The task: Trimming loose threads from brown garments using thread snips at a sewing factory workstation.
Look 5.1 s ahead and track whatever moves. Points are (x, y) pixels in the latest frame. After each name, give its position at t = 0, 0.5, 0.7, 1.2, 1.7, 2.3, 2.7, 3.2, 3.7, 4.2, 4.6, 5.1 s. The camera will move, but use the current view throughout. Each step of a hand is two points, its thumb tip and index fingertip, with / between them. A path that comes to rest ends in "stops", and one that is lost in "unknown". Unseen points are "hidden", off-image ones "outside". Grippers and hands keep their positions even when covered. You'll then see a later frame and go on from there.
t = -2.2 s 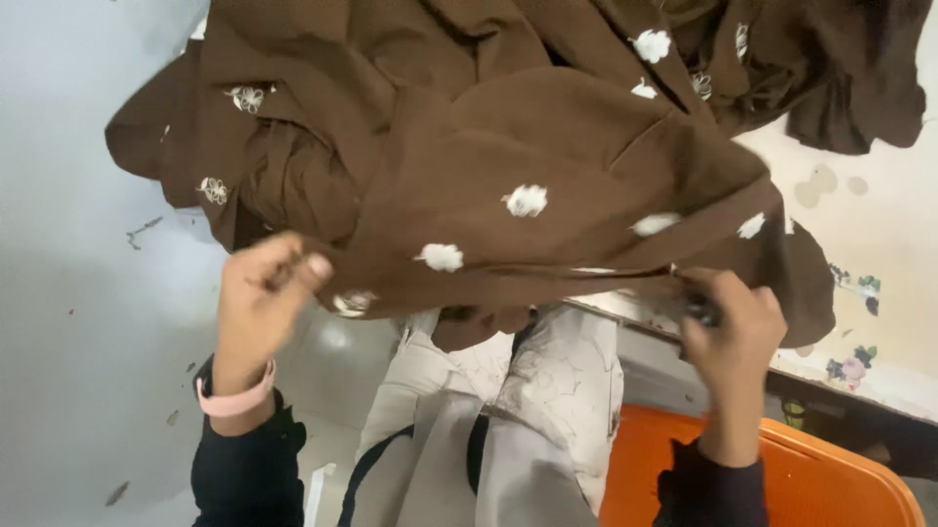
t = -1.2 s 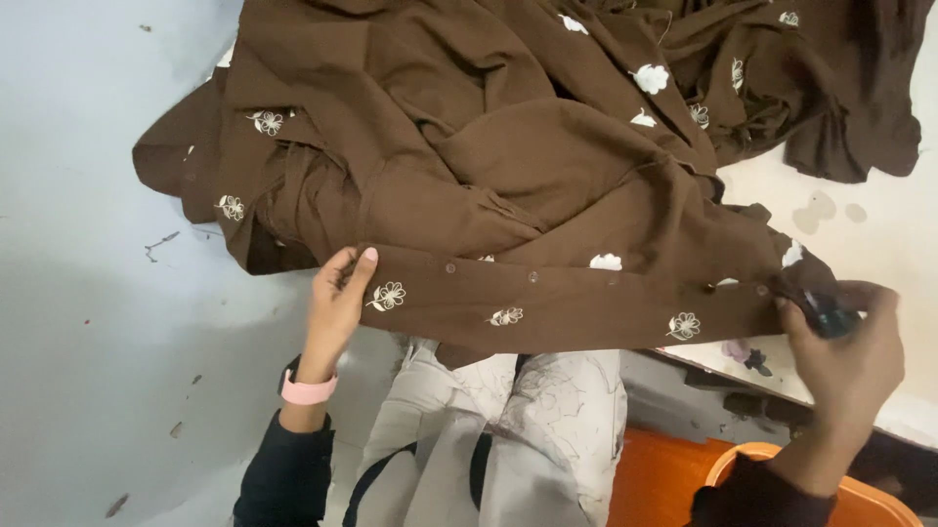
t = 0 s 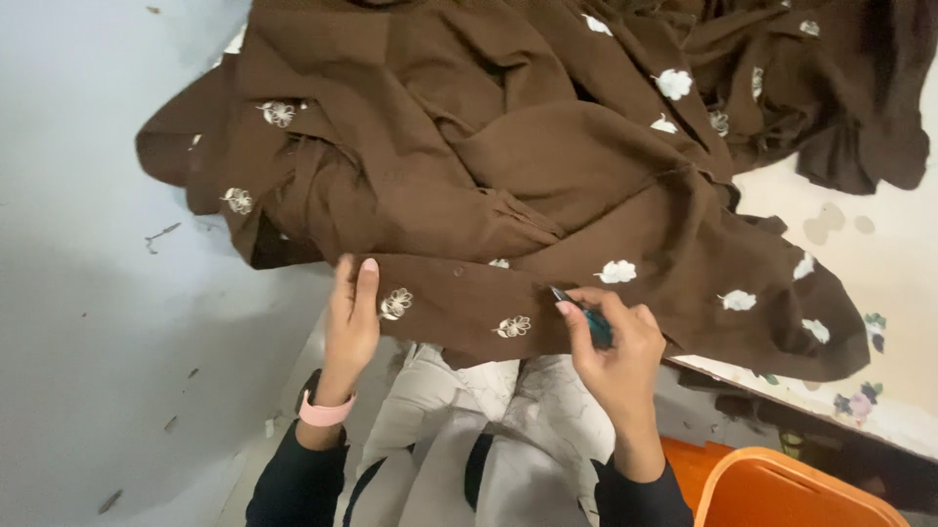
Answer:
black and teal thread snips: (585, 316) (561, 300) (568, 295) (673, 339) (639, 358) (678, 322) (675, 341) (643, 347) (677, 360) (671, 359) (690, 366) (643, 355)
brown garment with white flowers: (513, 190) (508, 185) (506, 184) (513, 183) (531, 172) (526, 170) (528, 170) (523, 171) (526, 171) (528, 176) (529, 170) (538, 170)
left hand: (374, 258)/(355, 253) (376, 255)/(382, 267) (368, 247)/(372, 262) (587, 339)/(601, 292) (598, 334)/(597, 273) (583, 328)/(573, 314) (539, 301)/(549, 302) (532, 310)/(530, 325) (543, 329)/(538, 342) (461, 273)/(453, 285) (617, 349)/(624, 294) (618, 351)/(613, 326)
right hand: (565, 304)/(572, 302) (545, 295)/(558, 288) (559, 295)/(569, 292) (637, 331)/(647, 298) (614, 351)/(626, 338) (637, 332)/(678, 294) (640, 343)/(682, 309) (627, 343)/(650, 337) (614, 359)/(666, 309) (653, 345)/(657, 333) (650, 347)/(645, 349) (641, 350)/(647, 340)

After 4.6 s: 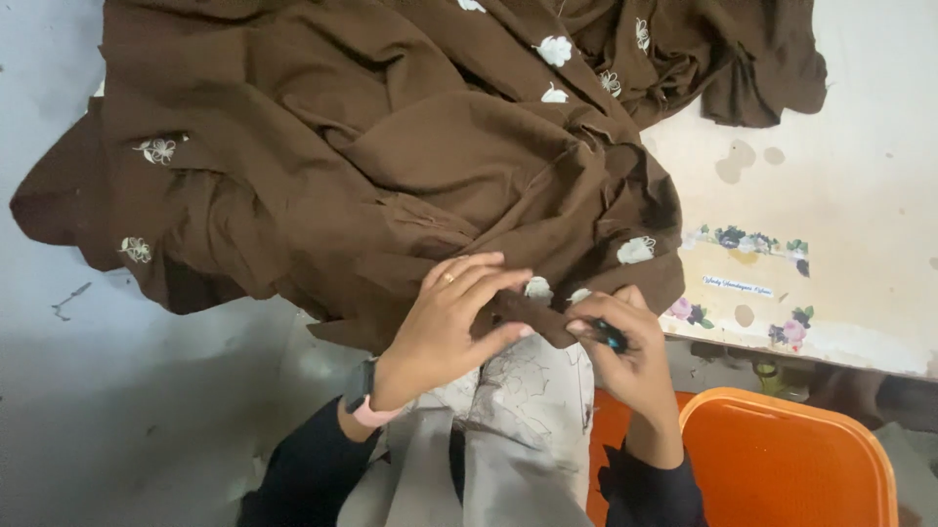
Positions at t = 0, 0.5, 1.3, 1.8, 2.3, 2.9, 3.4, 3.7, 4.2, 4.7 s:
black and teal thread snips: (605, 334) (552, 334) (590, 372) (556, 450) (552, 374) (543, 375) (599, 407) (560, 387) (627, 412) (639, 340)
left hand: (530, 332)/(529, 276) (531, 334)/(528, 308) (452, 294)/(454, 328) (484, 335)/(478, 364) (472, 329)/(473, 355) (468, 332)/(461, 364) (457, 323)/(453, 357) (469, 330)/(473, 357) (461, 319)/(455, 354) (410, 335)/(402, 307)
right hand: (566, 322)/(563, 325) (548, 330)/(554, 319) (547, 361)/(561, 334) (513, 438)/(505, 435) (539, 373)/(550, 356) (532, 373)/(541, 370) (577, 378)/(556, 393) (560, 375)/(524, 357) (597, 379)/(588, 397) (601, 326)/(605, 322)

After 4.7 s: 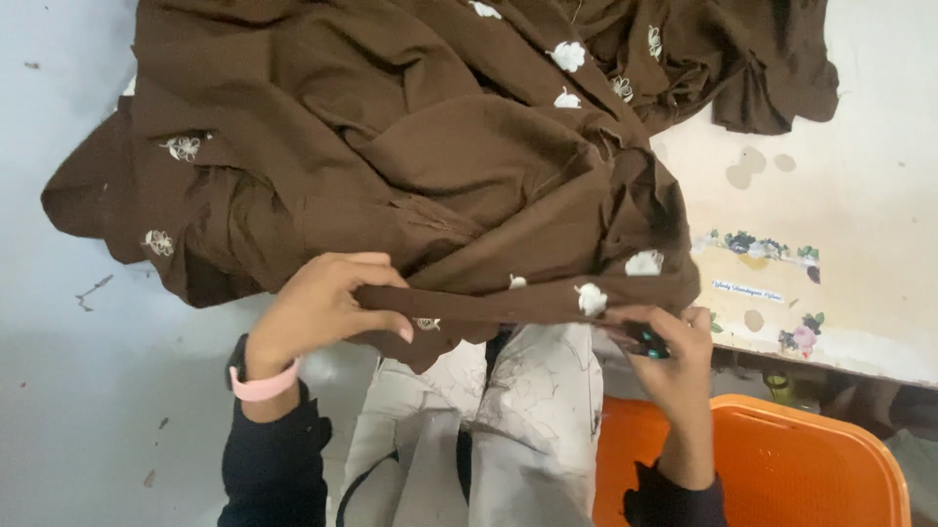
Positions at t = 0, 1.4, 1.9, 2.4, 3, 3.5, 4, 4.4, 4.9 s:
black and teal thread snips: (645, 341) (583, 343) (651, 337) (622, 315) (580, 332) (615, 351) outside hidden hidden
brown garment with white flowers: (425, 168) (418, 169) (415, 162) (411, 165) (415, 162) (412, 171) (562, 258) (661, 324) hidden
left hand: (419, 331)/(412, 304) (545, 334)/(558, 331) (519, 320)/(526, 313) (543, 341)/(547, 321) (543, 338)/(541, 324) (545, 394)/(551, 385) (551, 270)/(565, 241) (791, 421)/(901, 458) (587, 302)/(625, 213)
right hand: (607, 327)/(610, 323) (581, 333)/(579, 327) (610, 321)/(626, 299) (580, 310)/(611, 281) (573, 328)/(572, 321) (606, 348)/(576, 330) (854, 293)/(929, 475) outside outside/(915, 510)

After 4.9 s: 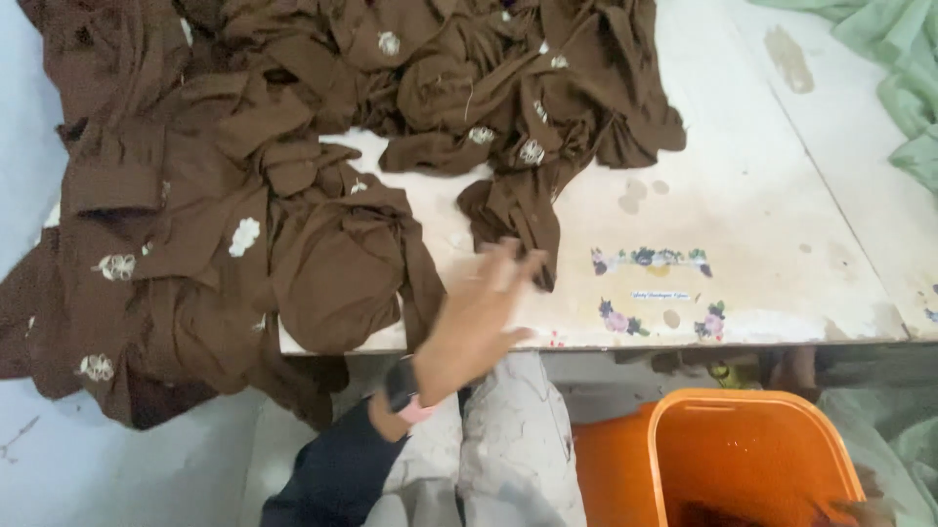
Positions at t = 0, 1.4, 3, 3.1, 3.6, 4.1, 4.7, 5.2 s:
black and teal thread snips: hidden (610, 347) (699, 98) (654, 131) (614, 113) (584, 114) (557, 115) (553, 350)
brown garment with white flowers: hidden (645, 167) (641, 133) (746, 86) stops
brown garment with white flowers: hidden (68, 40) (68, 40) (73, 44) (319, 78) (455, 103) (439, 67) (450, 197)
left hand: (528, 333)/(540, 251) (432, 261)/(418, 204) (156, 182)/(103, 177) (144, 135)/(118, 136) (495, 277)/(493, 215) (330, 247)/(254, 175) (369, 132)/(352, 114) (316, 112)/(287, 72)
right hand: (845, 481)/(846, 457) (584, 322)/(558, 312) (655, 103)/(672, 92) (611, 139)/(615, 122) (576, 128)/(572, 125) (721, 165)/(734, 148) (543, 123)/(553, 108) (578, 365)/(512, 320)

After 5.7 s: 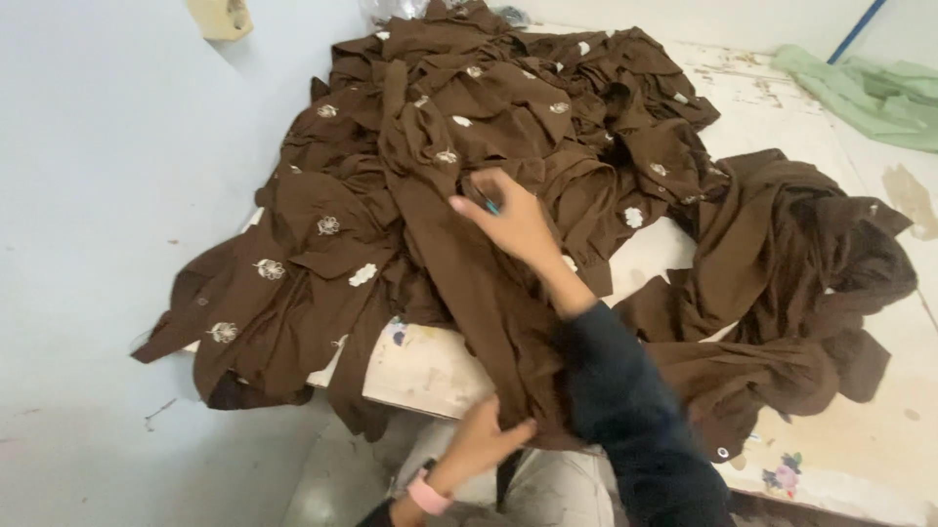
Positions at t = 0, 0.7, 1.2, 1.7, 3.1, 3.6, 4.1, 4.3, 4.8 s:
black and teal thread snips: (488, 203) hidden hidden outside (690, 253) (643, 242) (547, 395) (571, 428) (597, 343)
brown garment with white flowers: (506, 322) (425, 123) (589, 177) (649, 183) (552, 262) (622, 253) (626, 274) (629, 274) (639, 263)
left hand: (532, 422)/(527, 402) (248, 113)/(277, 97) unknown
right hand: (455, 200)/(471, 181) outside outside (916, 284)/(931, 289) (665, 236)/(677, 259) (615, 237)/(626, 219) (554, 396)/(524, 389) (563, 444)/(555, 438) (564, 334)/(573, 308)

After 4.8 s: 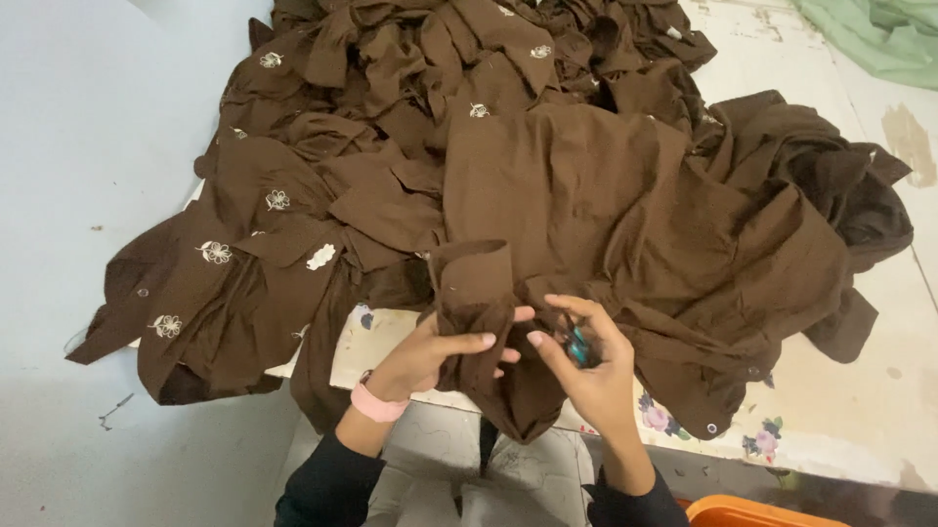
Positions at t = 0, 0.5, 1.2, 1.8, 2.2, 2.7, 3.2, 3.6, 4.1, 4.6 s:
black and teal thread snips: (575, 343) (580, 316) (545, 335) (577, 329) (601, 316) (551, 333) (546, 332) (561, 353) (493, 404) (541, 402)
brown garment with white flowers: (623, 249) (618, 243) (619, 242) (617, 240) (612, 241) (613, 237) (611, 240) (612, 242) (606, 236) (605, 236)
left hand: (493, 338)/(520, 307) (483, 334)/(436, 252) (508, 325)/(517, 324) (525, 354)/(514, 328) (530, 347)/(494, 343) (521, 322)/(481, 338) (516, 324)/(479, 340) (465, 316)/(433, 307) (474, 355)/(484, 338) (486, 356)/(484, 368)
right hand: (538, 333)/(549, 304) (543, 309)/(544, 310) (531, 341)/(541, 321) (542, 321)/(554, 301) (568, 307)/(573, 304) (540, 334)/(551, 319) (543, 331)/(545, 323) (550, 320)/(550, 324) (488, 369)/(495, 375) (509, 378)/(508, 376)

